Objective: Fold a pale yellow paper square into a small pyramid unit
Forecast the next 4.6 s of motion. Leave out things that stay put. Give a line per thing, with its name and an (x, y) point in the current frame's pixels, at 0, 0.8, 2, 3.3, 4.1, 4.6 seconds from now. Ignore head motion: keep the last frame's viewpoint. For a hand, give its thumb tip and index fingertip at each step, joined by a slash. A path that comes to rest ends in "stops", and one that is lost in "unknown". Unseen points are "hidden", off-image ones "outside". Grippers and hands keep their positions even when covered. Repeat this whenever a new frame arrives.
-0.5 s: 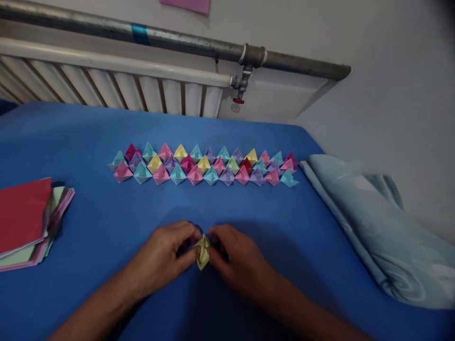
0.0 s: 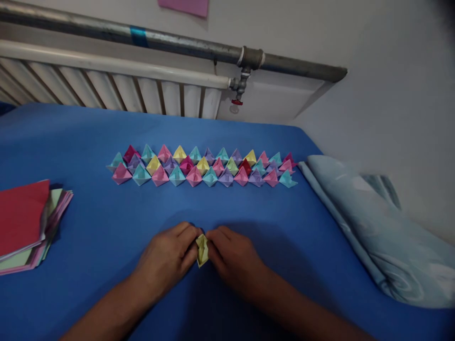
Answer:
right hand: (209, 243)/(206, 247) (207, 240)/(206, 244) (212, 246)/(209, 241) (209, 239)/(207, 243) (210, 237)/(205, 236) (217, 237)/(210, 236)

